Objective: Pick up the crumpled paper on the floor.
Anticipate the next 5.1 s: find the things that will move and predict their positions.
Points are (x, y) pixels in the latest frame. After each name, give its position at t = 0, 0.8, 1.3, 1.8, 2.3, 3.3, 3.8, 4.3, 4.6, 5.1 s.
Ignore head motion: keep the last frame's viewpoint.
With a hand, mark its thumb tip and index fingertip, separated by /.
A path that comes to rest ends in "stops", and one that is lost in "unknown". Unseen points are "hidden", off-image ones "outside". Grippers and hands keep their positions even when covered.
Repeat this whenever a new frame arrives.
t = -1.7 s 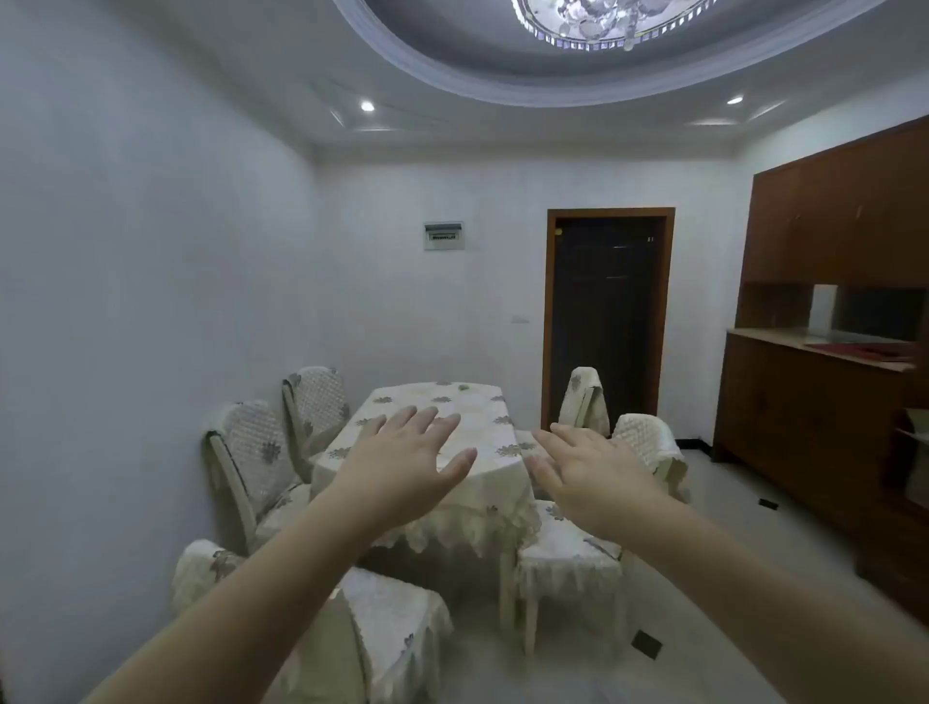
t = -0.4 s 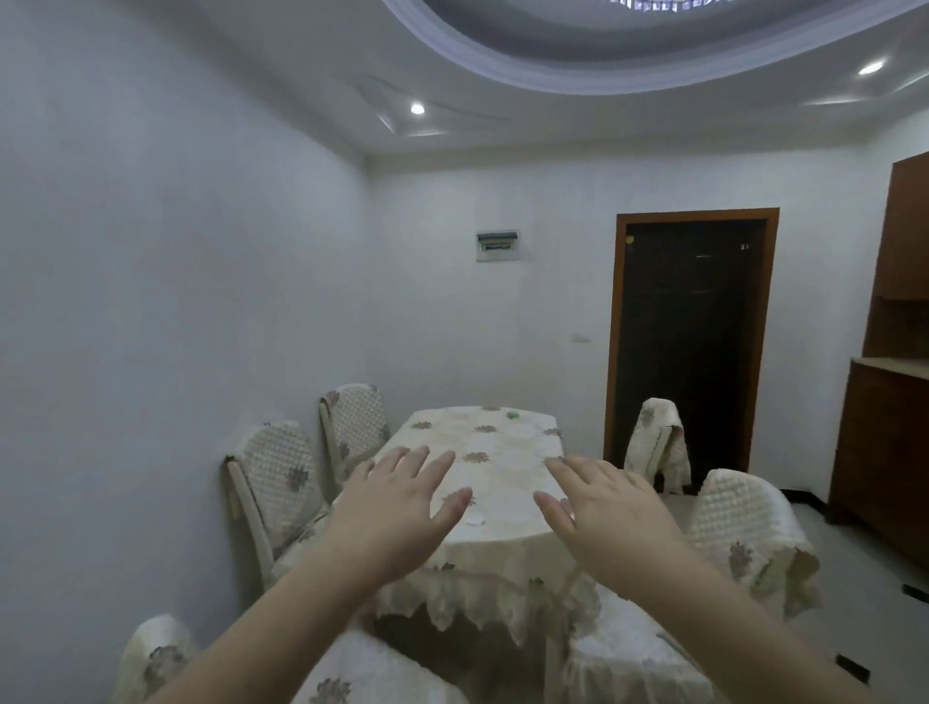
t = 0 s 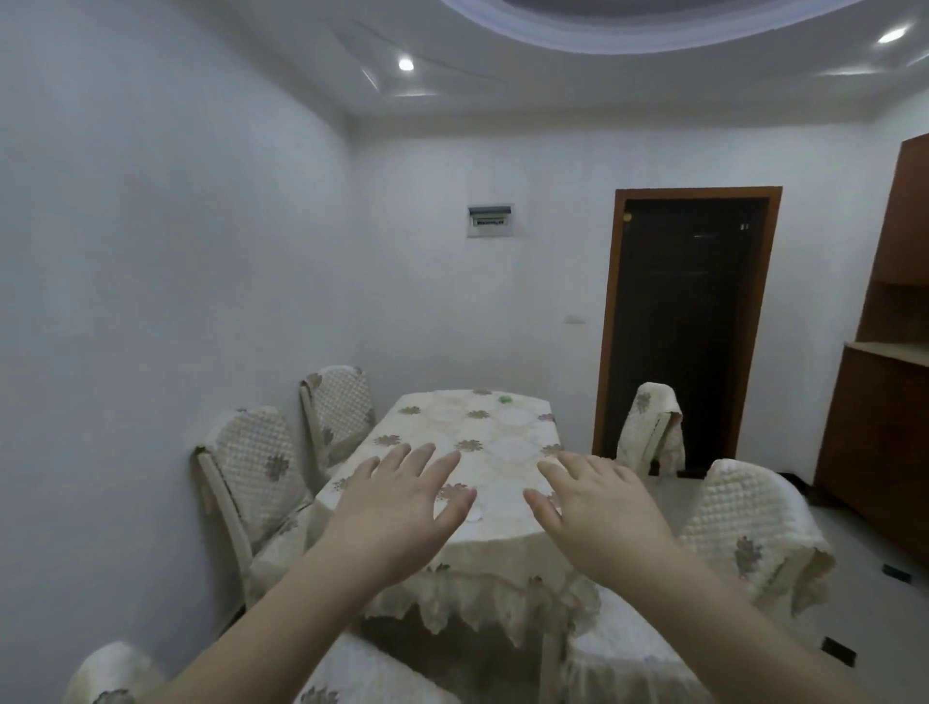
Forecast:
crumpled white paper: (473, 515) (473, 515) (473, 515) (473, 515) (473, 515) (492, 504) (564, 526) (662, 582) (700, 574) (670, 580)
left hand: (471, 484)/(461, 438) (502, 442)/(493, 426) (459, 476)/(458, 460) (477, 502)/(480, 489) (473, 526)/(472, 516) (501, 504)/(498, 506) (571, 536)/(575, 537) (666, 593)/(684, 585) (707, 589)/(711, 575) (684, 586)/(674, 578)
right hand: (526, 484)/(533, 452) (525, 431)/(526, 414) (493, 454)/(499, 448) (500, 490)/(504, 482) (506, 501)/(508, 495) (520, 508)/(530, 499) (607, 549)/(627, 533) (741, 607)/(761, 609) (768, 629)/(785, 618) (746, 636)/(752, 620)

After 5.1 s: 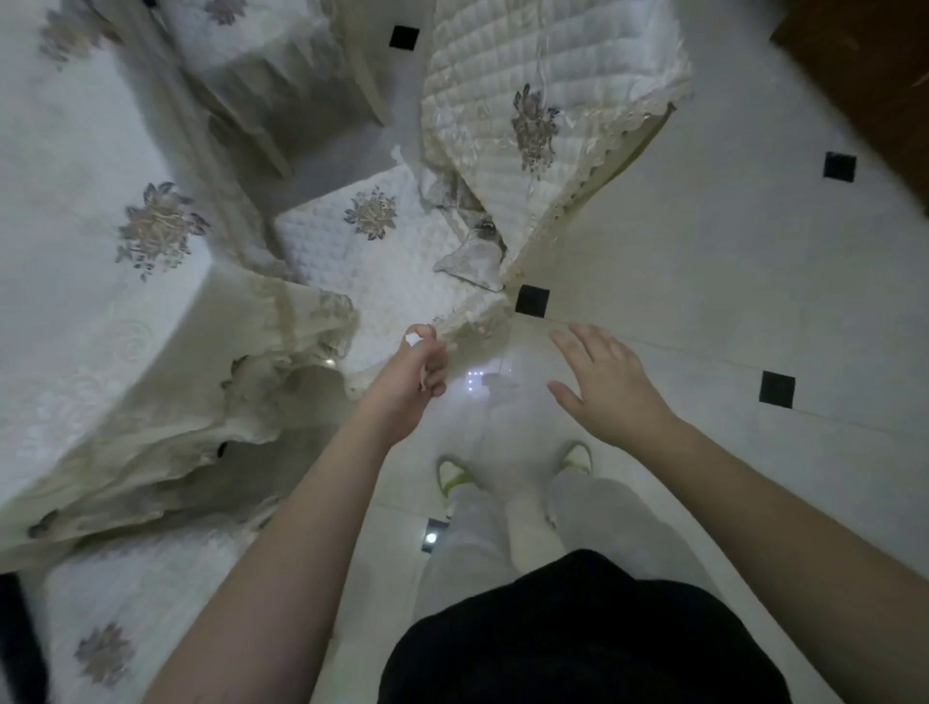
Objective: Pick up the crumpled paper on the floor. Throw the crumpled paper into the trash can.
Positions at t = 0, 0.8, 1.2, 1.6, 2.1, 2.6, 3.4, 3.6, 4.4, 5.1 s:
crumpled white paper: (418, 354) (456, 385) (448, 398) (438, 389) (410, 347) (434, 190) outside outside outside outside
translucent plastic scrap: (498, 386) (498, 386) (498, 386) (501, 393) (501, 312) (633, 204) outside outside outside outside
left hand: (444, 352)/(423, 350) (461, 386)/(470, 383) (447, 392)/(454, 375) (445, 395)/(454, 389) (421, 353)/(436, 350) (455, 206)/(487, 207) outside outside outside outside
right hand: (552, 379)/(557, 329) (504, 391)/(495, 367) (499, 409)/(484, 385) (515, 380)/(498, 381) (484, 329)/(481, 320) (606, 252)/(589, 193) outside outside outside outside

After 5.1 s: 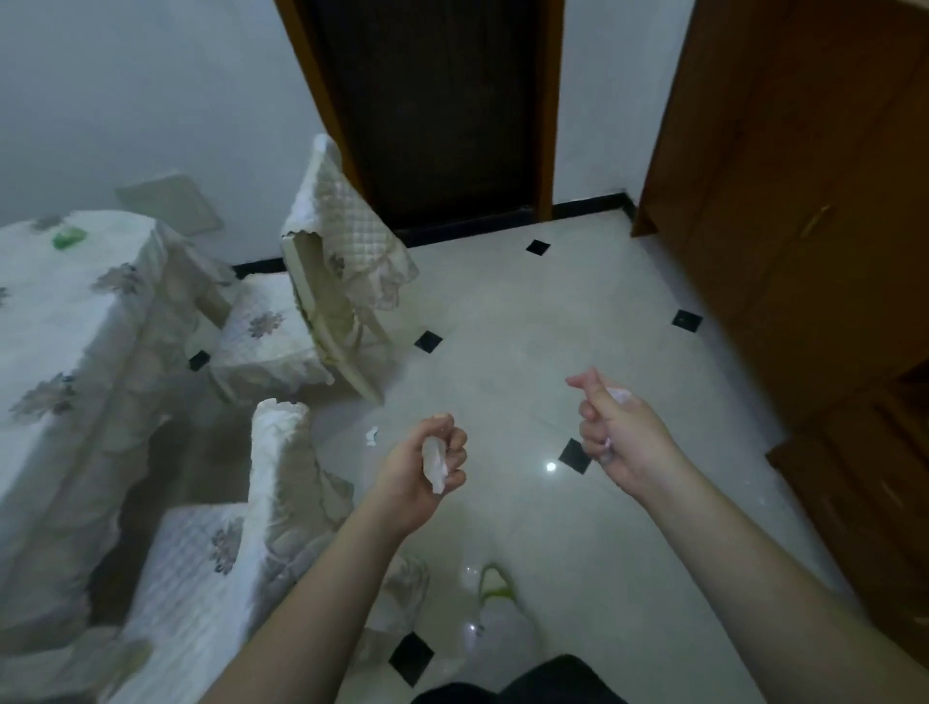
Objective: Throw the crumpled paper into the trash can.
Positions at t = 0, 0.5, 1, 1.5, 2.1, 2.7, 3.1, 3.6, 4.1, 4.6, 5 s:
crumpled white paper: (434, 463) (363, 339) (373, 298) (300, 298) (218, 306) (303, 380) (349, 431) hidden hidden hidden hidden
translucent plastic scrap: (615, 411) (484, 297) (459, 233) (363, 233) (275, 259) (319, 341) (357, 388) (370, 408) (369, 398) (288, 348) (279, 232)
crumpled white paper: (372, 435) (372, 435) (372, 435) (372, 435) (372, 435) (372, 435) (372, 435) (373, 434) (365, 432) (302, 379) (235, 269)
left hand: (457, 426)/(446, 433) (373, 309)/(371, 316) (376, 281)/(371, 273) (293, 280)/(288, 278) (207, 290)/(205, 289) (289, 374)/(289, 373) (351, 423)/(345, 425) (374, 434)/(363, 439) (366, 429)/(364, 438) (307, 373)/(296, 378) (237, 257)/(254, 256)
right hand: (586, 367)/(566, 383) (471, 256)/(453, 283) (444, 209)/(436, 229) (335, 218)/(337, 233) (246, 249)/(252, 266) (300, 345)/(303, 350) (338, 389)/(340, 395) (355, 406)/(357, 412) (353, 395)/(356, 402) (265, 345)/(271, 354) (256, 219)/(258, 235)

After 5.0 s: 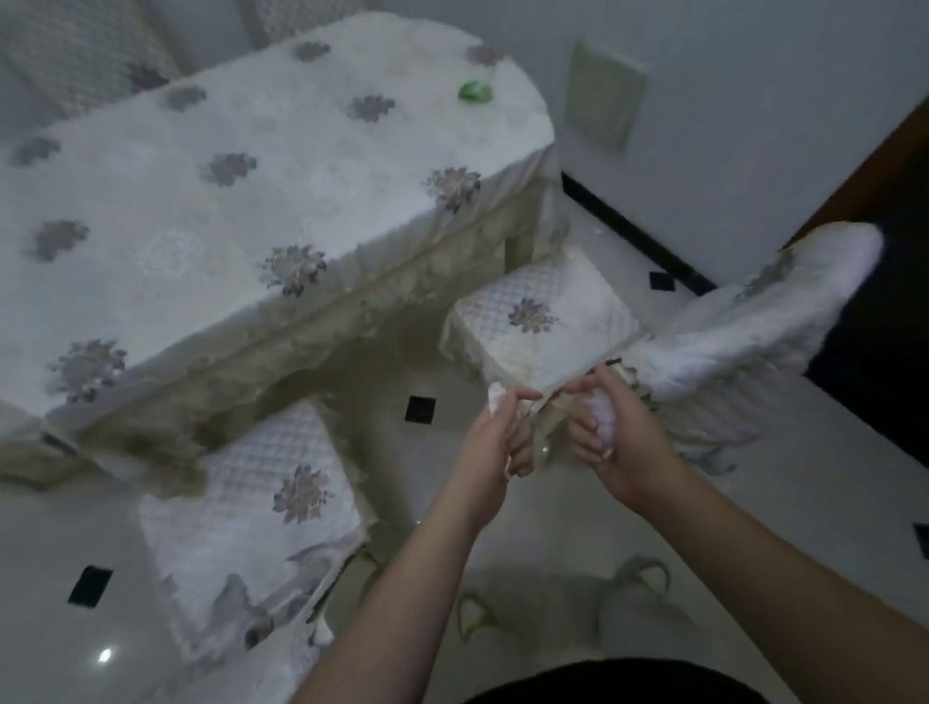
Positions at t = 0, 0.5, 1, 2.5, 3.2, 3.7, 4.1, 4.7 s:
crumpled white paper: hidden (874, 404) outside (906, 42) (686, 14) (587, 12) hidden hidden
translucent plastic scrap: (601, 420) outside outside outside outside outside outside outside
crumpled white paper: (496, 396) (867, 345) outside (899, 19) outside outside hidden hidden
left hand: (514, 388)/(537, 403) (918, 381)/(915, 326) outside outside/(892, 11) outside outside (488, 55)/(488, 62) (482, 104)/(464, 106)
right hand: (595, 364)/(570, 393) outside outside outside outside outside outside outside

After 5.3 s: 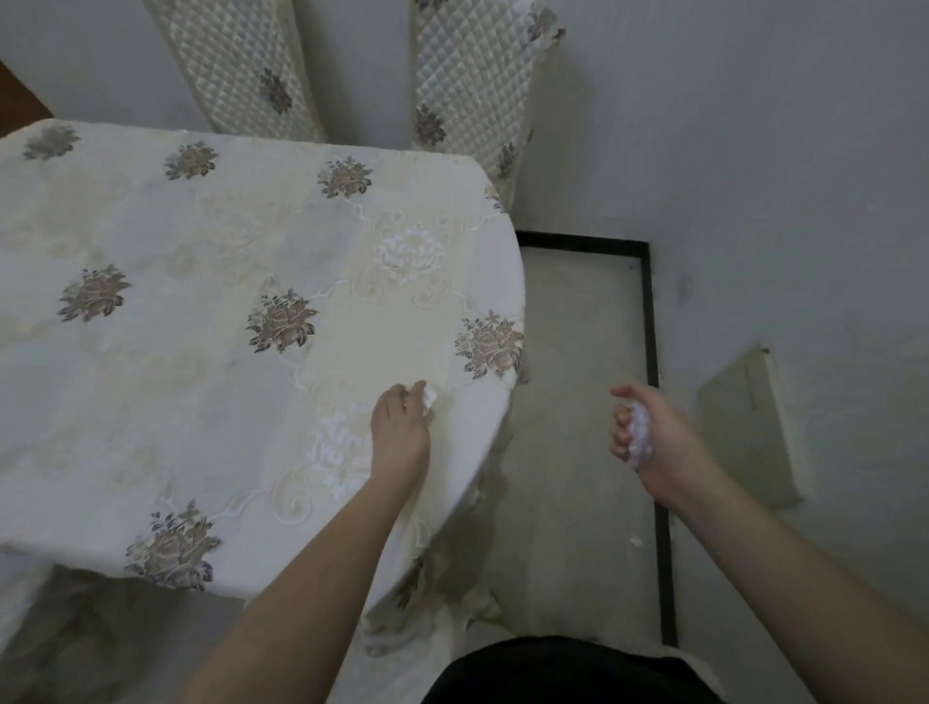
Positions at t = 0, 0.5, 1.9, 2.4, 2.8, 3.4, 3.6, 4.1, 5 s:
crumpled white paper: hidden hidden (583, 479) (567, 479) (578, 479) (616, 448) (636, 430) (620, 350) (561, 284)
translucent plastic scrap: (637, 434) (772, 468) hidden hidden hidden (670, 464) (703, 441) (733, 361) (696, 262)
crumpled white paper: (428, 396) (607, 404) (588, 451) (575, 456) (585, 453) (616, 412) (632, 385) (613, 288) (535, 222)
green wrapper: hidden (605, 419) (591, 467) (575, 470) (586, 469) (624, 433) (642, 409) (631, 321) (562, 247)
small crumpled white paper: (636, 541) (636, 541) (636, 541) (629, 535) (631, 520) (675, 449) (704, 413) (755, 327) (701, 242)
left hand: (413, 420)/(416, 390) (612, 437)/(621, 416) (596, 463)/(603, 457) (581, 466)/(589, 462) (591, 463)/(599, 459) (629, 421)/(637, 413) (649, 395)/(659, 385) (637, 303)/(650, 284) (567, 227)/(564, 209)
right hand: (618, 390)/(610, 396) (766, 413)/(776, 433) (634, 525)/(638, 520) (628, 543)/(634, 529) (629, 517)/(633, 517) (674, 445)/(672, 446) (704, 406)/(695, 412) (729, 312)/(734, 310) (678, 194)/(696, 234)

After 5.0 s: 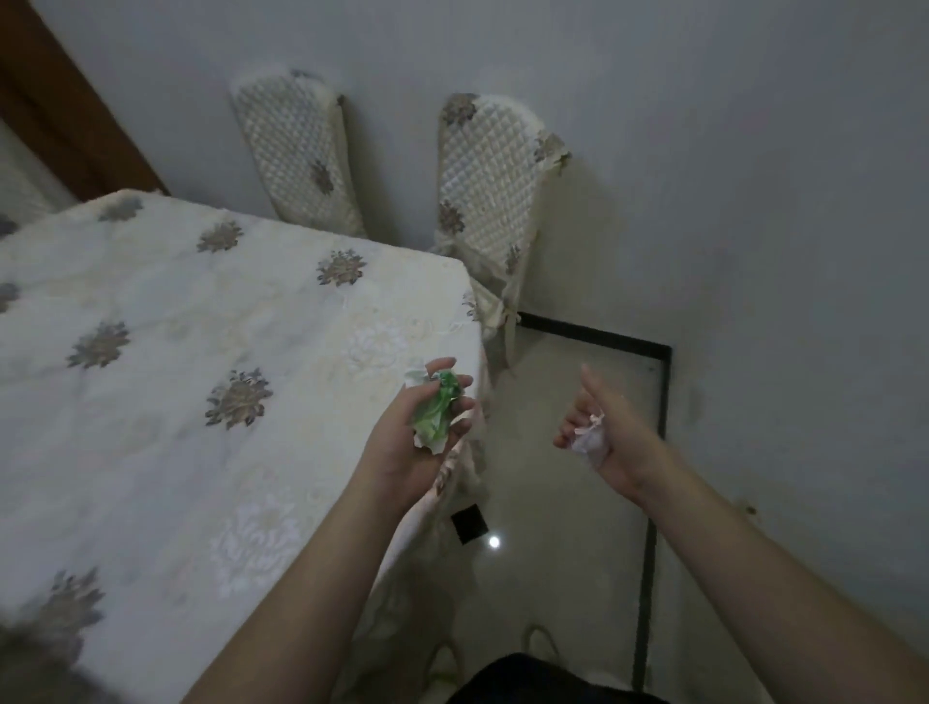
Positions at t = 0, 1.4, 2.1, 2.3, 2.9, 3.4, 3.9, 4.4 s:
translucent plastic scrap: (589, 443) outside hidden hidden hidden hidden hidden hidden
small crumpled white paper: (592, 425) outside hidden hidden hidden hidden hidden hidden
right hand: (579, 367)/(595, 412) outside unknown

